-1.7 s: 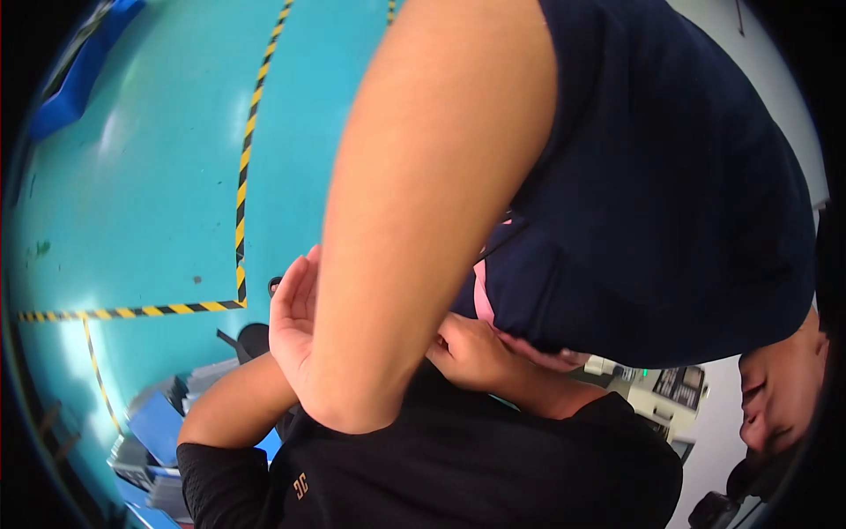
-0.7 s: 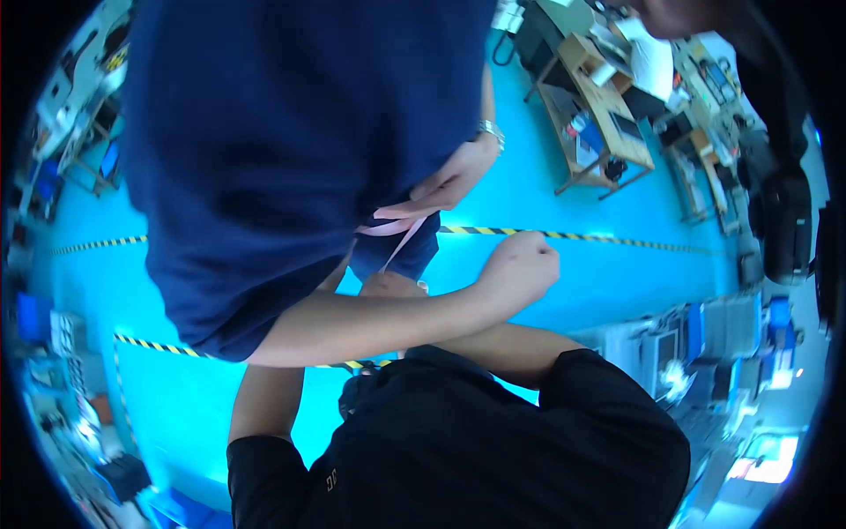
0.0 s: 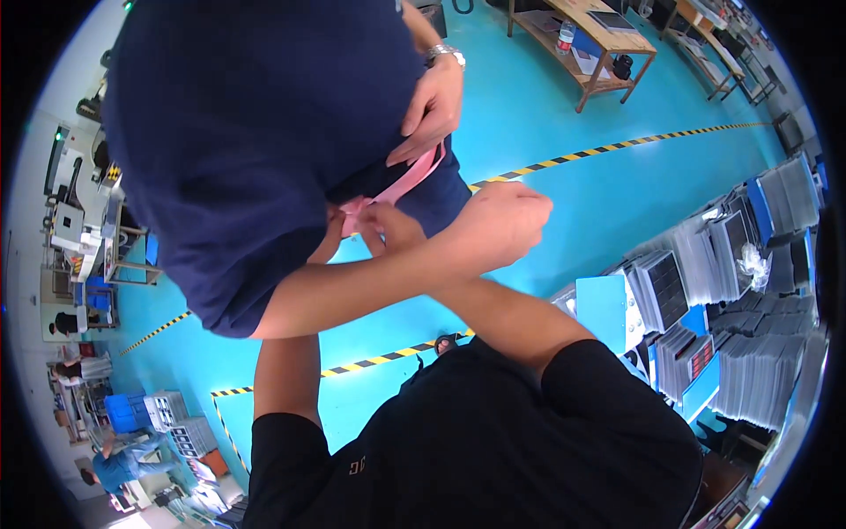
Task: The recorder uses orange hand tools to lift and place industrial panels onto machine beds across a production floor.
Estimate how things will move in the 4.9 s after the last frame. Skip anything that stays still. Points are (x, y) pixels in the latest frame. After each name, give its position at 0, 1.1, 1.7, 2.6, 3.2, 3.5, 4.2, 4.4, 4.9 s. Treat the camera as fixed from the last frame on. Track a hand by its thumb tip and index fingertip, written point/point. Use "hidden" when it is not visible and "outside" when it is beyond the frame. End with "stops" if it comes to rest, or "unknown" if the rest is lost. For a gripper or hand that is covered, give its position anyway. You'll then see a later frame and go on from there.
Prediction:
left hand: (511, 217)/(498, 217) (341, 228)/(334, 219) (349, 214)/(353, 216) (390, 243)/(386, 236) (412, 250)/(417, 240) (390, 229)/(409, 209) (380, 196)/(370, 190) (370, 199)/(359, 191) (362, 225)/(358, 215)
right hand: (362, 224)/(367, 222) (340, 235)/(317, 216) (329, 235)/(320, 217) (380, 233)/(381, 221) (364, 221)/(369, 201) (402, 209)/(412, 184) (411, 195)/(407, 186) (421, 195)/(417, 185) (394, 223)/(382, 217)

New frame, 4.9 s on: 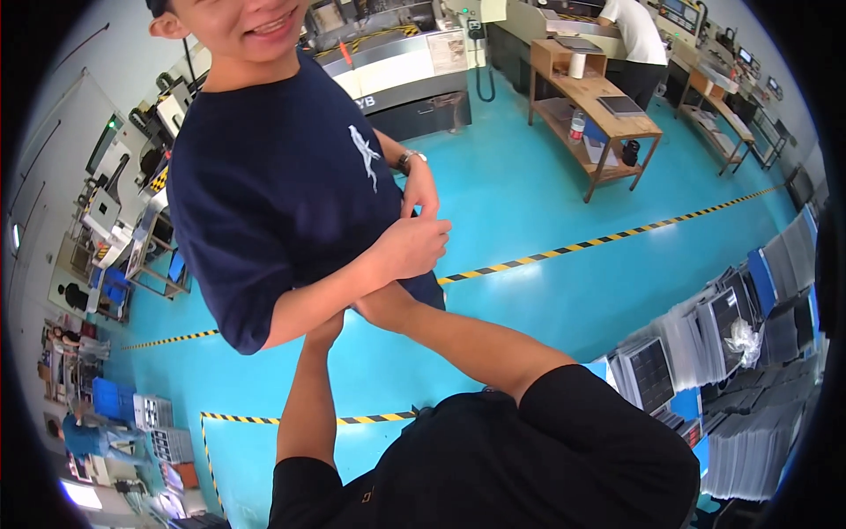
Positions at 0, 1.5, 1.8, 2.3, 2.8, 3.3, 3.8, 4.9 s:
orange air blow gun: (345, 52) (345, 52) (345, 52) (345, 52) (345, 52) (345, 52) (345, 52) (354, 32)
left hand: (338, 293)/(337, 285) (340, 293)/(342, 286) (346, 291)/(342, 286) (360, 320)/(360, 314) (291, 361)/(299, 359) (267, 282)/(277, 280) (272, 228)/(274, 234) (305, 134)/(310, 138)
right hand: (348, 295)/(342, 290) (338, 290)/(327, 298) (354, 283)/(343, 273) (362, 333)/(351, 317) (381, 358)/(389, 362) (373, 372)/(380, 382) (364, 233)/(372, 245) (342, 36)/(345, 40)

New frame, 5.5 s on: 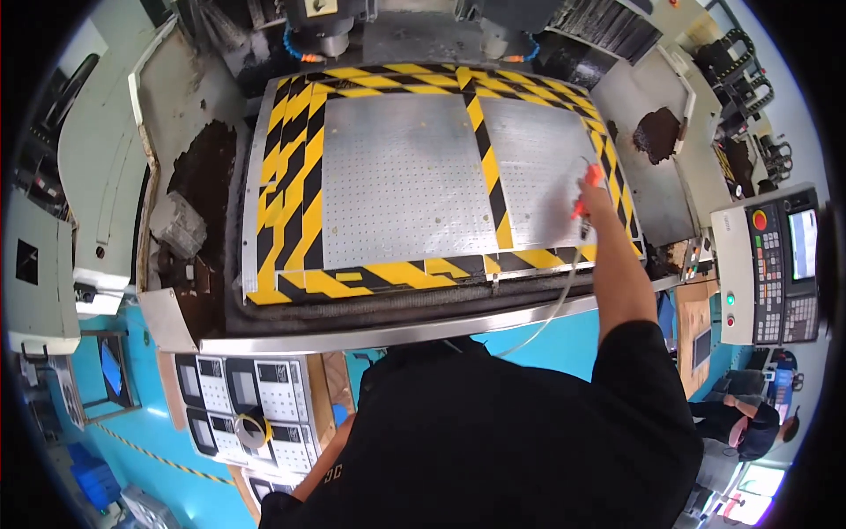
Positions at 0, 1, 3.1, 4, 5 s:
orange air blow gun: (590, 185) (628, 264) (531, 275) (635, 290) (635, 290)
left hand: (360, 416)/(365, 413) (373, 397)/(382, 402) (324, 449)/(321, 438) (279, 442)/(265, 437) (309, 366)/(304, 353)
right hand: (559, 172)/(561, 182) (629, 285)/(641, 290) (535, 270)/(543, 266) (549, 319)/(555, 310) (519, 375)/(521, 373)

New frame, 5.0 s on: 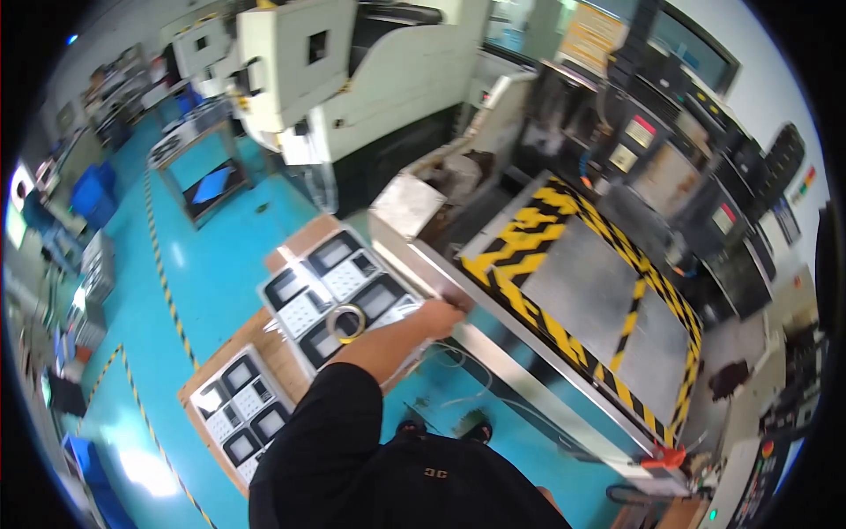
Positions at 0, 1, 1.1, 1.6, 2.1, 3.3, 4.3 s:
sheet of four keypad panels: (337, 304) (347, 325) (346, 326) (337, 319) (343, 323) (344, 337) (477, 366)
sheet of four keypad panels: hidden (374, 313) (378, 316) (378, 316) (379, 320) (375, 303) (568, 366)
roll of yellowish tape: (346, 323) (347, 342) (351, 345) (356, 345) (356, 347) (339, 345) (462, 384)
left hand: (449, 329)/(455, 320) (320, 387)/(309, 382) (326, 391)/(320, 391) (322, 392)/(320, 396) (321, 393)/(322, 396) (297, 386)/(302, 375) (381, 419)/(390, 384)
right hand: (525, 489)/(524, 491) (441, 356)/(451, 344) (441, 358)/(450, 348) (438, 352)/(452, 353) (440, 351)/(454, 355) (429, 356)/(427, 362) (605, 410)/(603, 385)

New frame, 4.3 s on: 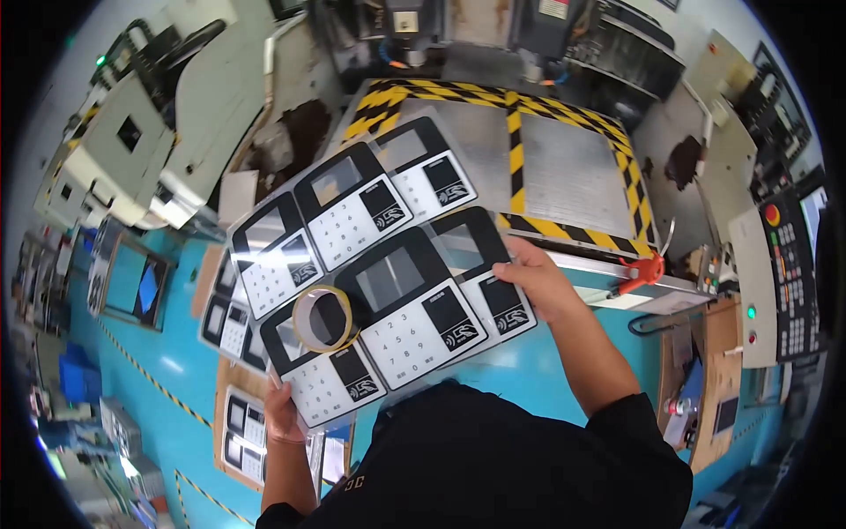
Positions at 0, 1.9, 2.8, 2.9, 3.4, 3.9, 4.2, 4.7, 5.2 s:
sheet of four keypad panels: (346, 294) (457, 151) (459, 163) (459, 163) (455, 154) (455, 153) (460, 163) (455, 154) (454, 157)
sheet of four keypad panels: (426, 245) (575, 170) stops
roll of yellowish tape: (324, 319) (449, 146) stops
left hand: (290, 385)/(290, 351) (388, 175)/(390, 168) unknown
right hand: (497, 268)/(485, 241) (513, 191)/(515, 187) (509, 195)/(511, 190) (510, 194)/(512, 190) (513, 201)/(516, 197) (511, 199)/(514, 195) (512, 199)/(514, 196) (512, 201)/(514, 197) (497, 196)/(519, 176)

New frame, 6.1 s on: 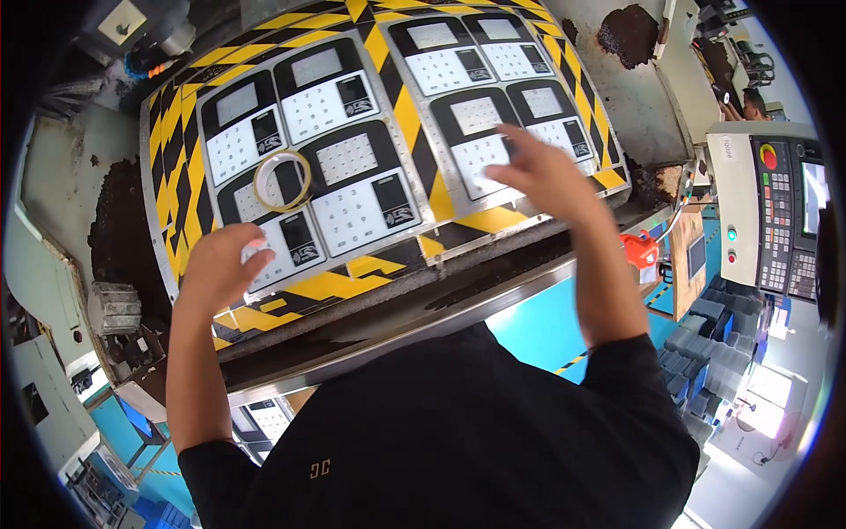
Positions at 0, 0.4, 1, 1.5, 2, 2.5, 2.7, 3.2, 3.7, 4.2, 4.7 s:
left hand: (266, 258)/(257, 238) (438, 205)/(441, 157) (441, 207)/(441, 160) (439, 213)/(438, 165) (439, 215)/(437, 166) (451, 217)/(440, 164) (455, 218)/(447, 160) unknown
right hand: (490, 173)/(504, 131) (629, 114)/(618, 112) (585, 126)/(579, 122) (576, 138)/(566, 126) (576, 137)/(566, 125) (577, 138)/(567, 126) (577, 138)/(568, 126) (576, 135)/(570, 126) (569, 135)/(575, 112) (566, 148)/(570, 113) (570, 146)/(573, 111)

